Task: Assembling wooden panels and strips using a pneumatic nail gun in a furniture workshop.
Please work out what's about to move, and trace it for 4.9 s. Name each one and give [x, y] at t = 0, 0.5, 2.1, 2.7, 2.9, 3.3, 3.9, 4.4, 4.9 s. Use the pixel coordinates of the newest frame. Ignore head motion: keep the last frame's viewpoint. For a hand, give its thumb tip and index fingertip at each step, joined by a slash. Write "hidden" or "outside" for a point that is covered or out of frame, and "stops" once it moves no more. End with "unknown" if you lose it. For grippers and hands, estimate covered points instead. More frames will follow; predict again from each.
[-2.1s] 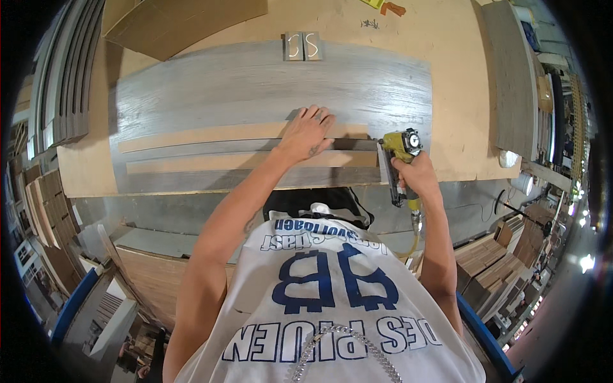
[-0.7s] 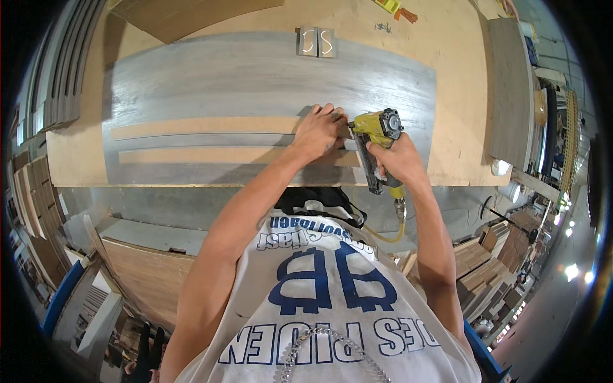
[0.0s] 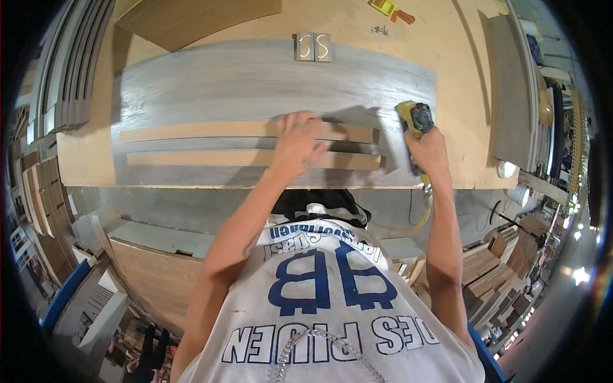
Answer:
long tan wooden strip: [244, 128] [218, 138] [228, 133] [236, 130] [232, 128] [222, 127] stops
long tan wooden strip: [247, 157] [247, 157] [247, 157] [236, 150] [234, 150] [215, 156] stops
small grey block with glue: [324, 48] [324, 48] [324, 48] [324, 48] [324, 48] [324, 48] [324, 40] [321, 35] [329, 38]
left hand: [323, 140]/[317, 124] [272, 172]/[282, 168] [170, 134]/[157, 120] [119, 135]/[115, 136] [137, 114]/[137, 113] [129, 157]/[120, 153] [141, 217]/[135, 211] [237, 151]/[231, 132] [289, 164]/[287, 145]
right hand: [407, 134]/[415, 139] [342, 151]/[329, 129] [333, 168]/[346, 169] [318, 147]/[339, 137] [313, 143]/[332, 133] [324, 103]/[347, 85] [330, 59]/[356, 42] [322, 54]/[345, 34] [323, 55]/[348, 30]

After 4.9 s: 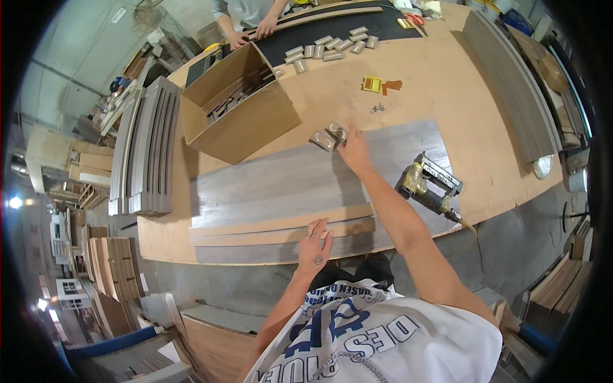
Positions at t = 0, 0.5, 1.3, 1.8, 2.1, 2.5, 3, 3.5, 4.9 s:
long tan wooden strip: [281, 236] [283, 234] [294, 237] stops
small grey block with glue: [336, 132] [393, 218] [386, 225] [388, 224] [388, 223] [383, 224] [380, 224] [377, 226] [381, 233]
left hand: [330, 234]/[325, 221] [358, 237]/[354, 220] [352, 240]/[349, 220] [352, 237]/[350, 219] [352, 237]/[349, 220] [351, 239]/[351, 218] [352, 238]/[352, 216] [360, 237]/[363, 212] [363, 237]/[366, 212]
right hand: [341, 145]/[351, 118] [401, 233]/[417, 206] [382, 235]/[385, 208] [379, 234]/[384, 205] [378, 234]/[383, 205] [378, 234]/[380, 204] [379, 232]/[378, 203] [381, 233]/[378, 204] [376, 238]/[390, 221]

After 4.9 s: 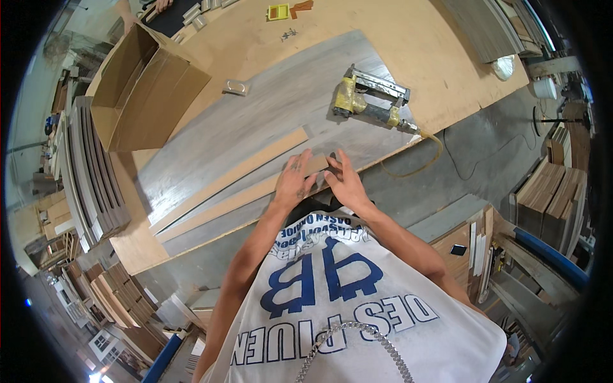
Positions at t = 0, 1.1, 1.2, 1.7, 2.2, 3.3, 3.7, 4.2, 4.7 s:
yellow pneumatic nail gun: [370, 98] [370, 98] [369, 93] [364, 169] [355, 172] [354, 171] [352, 169] [348, 158] [371, 168]
right hand: [328, 174]/[339, 151] [357, 128]/[369, 100] [366, 118]/[374, 89] [364, 175]/[369, 171] [349, 179]/[362, 182] [349, 177]/[361, 181] [347, 174]/[362, 177] [343, 164]/[359, 172] [367, 173]/[376, 179]

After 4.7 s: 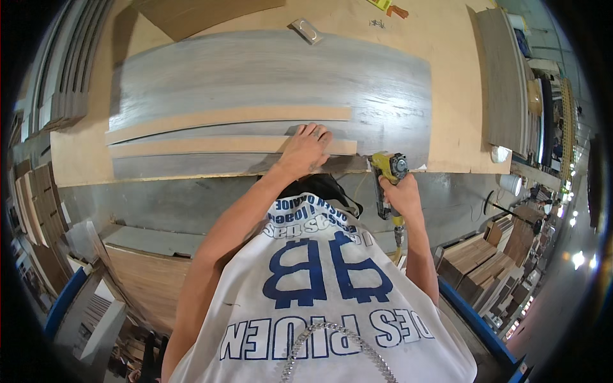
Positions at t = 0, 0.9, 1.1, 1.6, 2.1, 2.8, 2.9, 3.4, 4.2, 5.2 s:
yellow pneumatic nail gun: [388, 175] [358, 171] [357, 168] [362, 159] [358, 153] [408, 118] [405, 113] [406, 119] stops
long tan wooden strip: [227, 116] [227, 116] [227, 116] [227, 116] [227, 116] [223, 113] [218, 115] [225, 116] [212, 126] [222, 122]
small grey block with glue: [306, 31] [306, 31] [306, 31] [306, 31] [306, 31] [306, 31] [306, 31] [306, 31] [308, 33] [352, 113]
left hand: [326, 158]/[329, 135] [323, 157]/[329, 136] [323, 157]/[329, 135] [325, 159]/[330, 138] [325, 157]/[328, 134] [318, 121]/[314, 94] [317, 123]/[316, 96] [319, 121]/[318, 100] [318, 131]/[322, 109] [313, 124]/[315, 103]
right hand: [384, 178]/[387, 187] [352, 176]/[356, 182] [351, 176]/[358, 183] [355, 165]/[361, 176] [351, 160]/[358, 170] [392, 126]/[412, 111] [384, 125]/[403, 106] [532, 122]/[540, 78] [310, 53]/[331, 26] [345, 125]/[358, 89]

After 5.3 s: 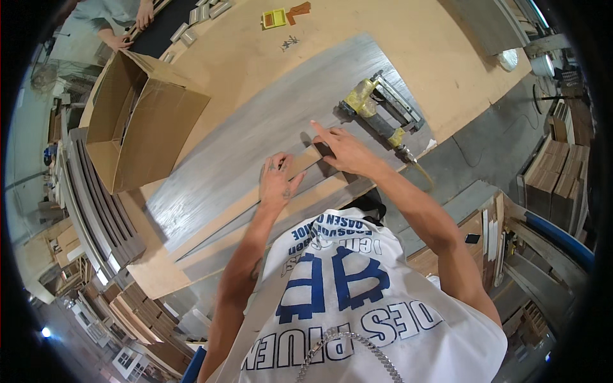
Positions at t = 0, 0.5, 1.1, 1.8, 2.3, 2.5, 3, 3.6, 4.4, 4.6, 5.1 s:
yellow pneumatic nail gun: [383, 110] [383, 110] [383, 110] [383, 110] [383, 110] [380, 103] [355, 154] [362, 130] [370, 121] stops
small grey block with glue: [323, 149] [323, 150] [320, 155] [324, 167] hidden hidden hidden hidden hidden hidden hidden
left hand: [303, 174]/[292, 157] [304, 174]/[295, 155] [318, 170]/[307, 146] [315, 170]/[308, 147] [318, 169]/[309, 147] [320, 168]/[312, 146] stops
right hand: [329, 159]/[315, 123] [329, 160]/[312, 126] [331, 158]/[310, 132] [328, 162]/[329, 137] [354, 141]/[364, 115] [375, 125]/[385, 96] [354, 162]/[366, 165] [361, 142]/[371, 133] [329, 163]/[326, 152] stops

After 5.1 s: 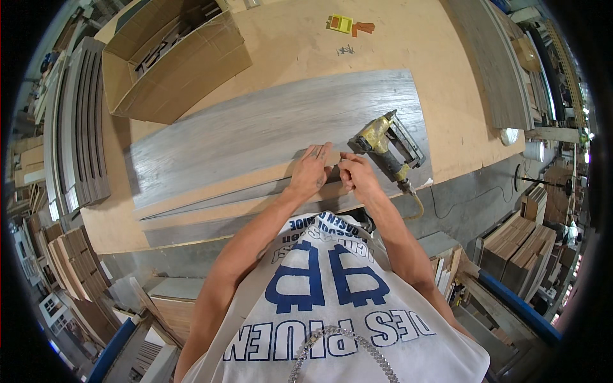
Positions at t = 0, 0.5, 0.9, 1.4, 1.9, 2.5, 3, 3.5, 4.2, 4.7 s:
left hand: [329, 169]/[329, 144] [330, 168]/[328, 145] [322, 170]/[329, 144] [328, 169]/[330, 145] [328, 170]/[329, 144] [316, 174]/[316, 146] [315, 173]/[313, 146] [323, 173]/[320, 141] [327, 172]/[327, 141] [327, 169]/[325, 141]
right hand: [340, 164]/[336, 157] [340, 170]/[339, 161] [338, 161]/[338, 148] [345, 167]/[341, 141] [346, 167]/[340, 147] unknown

